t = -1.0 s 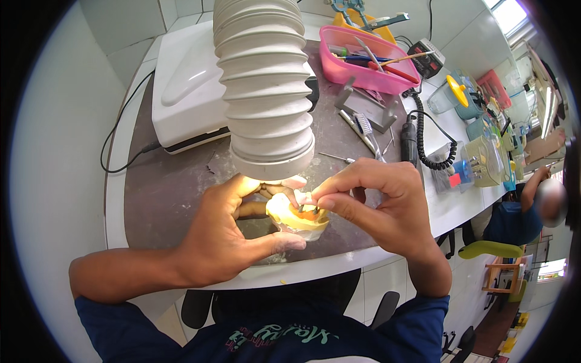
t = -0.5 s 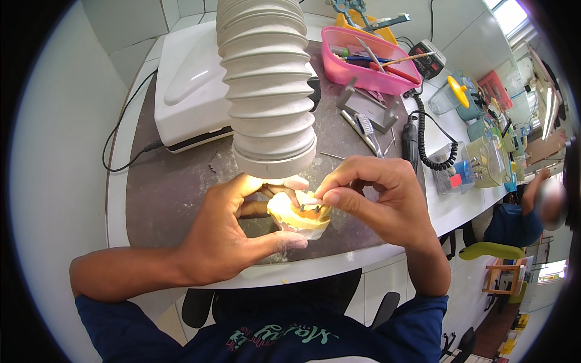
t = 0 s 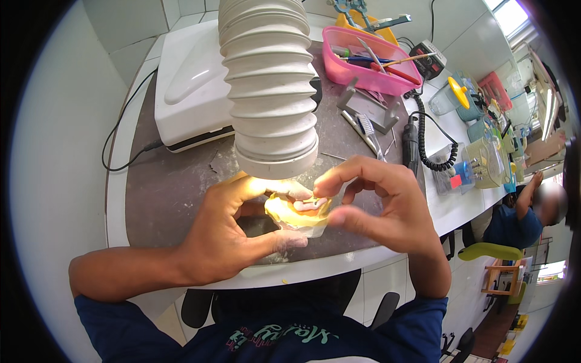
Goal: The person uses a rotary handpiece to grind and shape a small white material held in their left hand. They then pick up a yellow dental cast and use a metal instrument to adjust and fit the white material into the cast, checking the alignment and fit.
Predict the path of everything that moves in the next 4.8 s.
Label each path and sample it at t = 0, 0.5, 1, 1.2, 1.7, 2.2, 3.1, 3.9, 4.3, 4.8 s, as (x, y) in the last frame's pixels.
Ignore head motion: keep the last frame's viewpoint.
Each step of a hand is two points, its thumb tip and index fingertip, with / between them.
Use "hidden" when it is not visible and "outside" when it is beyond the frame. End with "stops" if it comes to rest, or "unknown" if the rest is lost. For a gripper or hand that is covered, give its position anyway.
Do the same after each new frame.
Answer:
yellow dental cast: (298, 216) (298, 217) (302, 220) (308, 223) (305, 226) (303, 227) (311, 208) (321, 190) (321, 190) (322, 204)
small white dental bridge: (309, 205) (300, 205) (304, 208) (307, 208) (303, 211) (302, 211) (287, 190) (303, 219) (301, 207) (295, 195)
left hand: (298, 243)/(300, 195) (298, 241)/(294, 200) (303, 243)/(304, 208) (297, 230)/(298, 204) (292, 223)/(293, 205) (288, 222)/(289, 210) (282, 195)/(289, 172) (297, 227)/(297, 218) (293, 214)/(294, 210) (287, 207)/(288, 185)
right hand: (327, 219)/(326, 185) (311, 238)/(323, 189) (314, 241)/(324, 192) (315, 242)/(324, 190) (308, 249)/(318, 194) (305, 250)/(317, 194) (318, 230)/(332, 199) (313, 226)/(318, 219) (314, 225)/(321, 213) (325, 229)/(338, 172)

